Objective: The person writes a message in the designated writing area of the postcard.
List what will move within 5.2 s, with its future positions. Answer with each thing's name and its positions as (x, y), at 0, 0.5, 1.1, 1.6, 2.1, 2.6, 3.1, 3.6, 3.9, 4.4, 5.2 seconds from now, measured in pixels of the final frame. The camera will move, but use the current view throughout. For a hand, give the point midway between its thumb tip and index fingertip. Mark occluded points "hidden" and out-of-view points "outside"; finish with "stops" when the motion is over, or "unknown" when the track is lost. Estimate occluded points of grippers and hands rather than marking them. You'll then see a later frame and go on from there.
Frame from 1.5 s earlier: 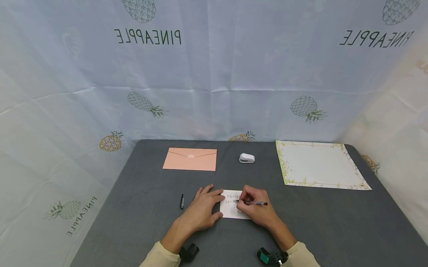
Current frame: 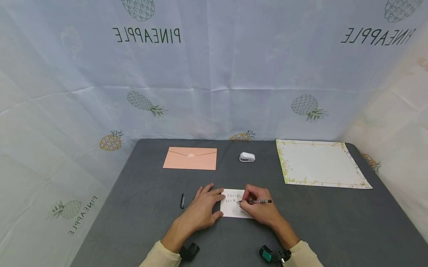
black gel pen with clear barrel: (255, 202) (254, 202) (255, 200) (255, 198) (257, 197) (274, 202) (283, 212) (275, 218) (273, 219) (270, 220) (274, 220)
black pen cap: (183, 201) (183, 201) (183, 201) (183, 201) (183, 201) (183, 201) (183, 201) (183, 201) (183, 201) (183, 200) (191, 205)
right hand: (244, 205) (244, 206) (244, 203) (244, 201) (245, 200) (260, 205) (269, 215) (261, 221) (258, 223) (255, 224) (261, 224)

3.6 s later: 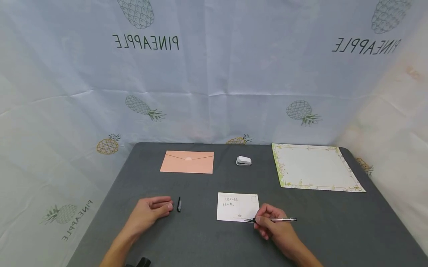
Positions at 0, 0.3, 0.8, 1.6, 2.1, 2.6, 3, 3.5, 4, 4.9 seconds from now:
black gel pen with clear barrel: (271, 220) (268, 221) (266, 222) (270, 222) (269, 224) (262, 228) (259, 228) (256, 230) (253, 233) (252, 232)
black pen cap: (179, 204) (179, 204) (180, 203) (188, 208) (209, 219) (224, 225) (228, 227) (231, 229) stops
left hand: (170, 204) (174, 205) (179, 207) (187, 215) (210, 226) (224, 232) (229, 234) (232, 235) (233, 238) (230, 236)
right hand: (257, 223) (254, 225) (251, 227) (257, 226) (255, 227) (249, 231) (246, 230) (243, 233) (243, 238) (240, 234)

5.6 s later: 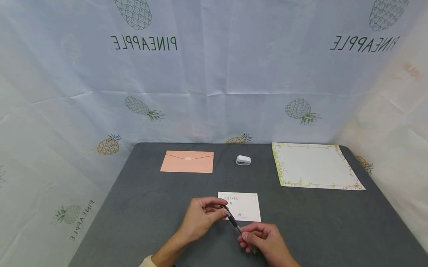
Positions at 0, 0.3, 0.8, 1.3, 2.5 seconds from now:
black gel pen with clear barrel: (239, 231) (237, 238) (239, 237) (260, 229) (271, 211)
black pen cap: (227, 213) (231, 215) (233, 217) (254, 206) (267, 192)
left hand: (227, 211) (231, 211) (232, 214) (210, 213) (189, 217)
right hand: (242, 238) (239, 239) (239, 239) (260, 229) (271, 212)

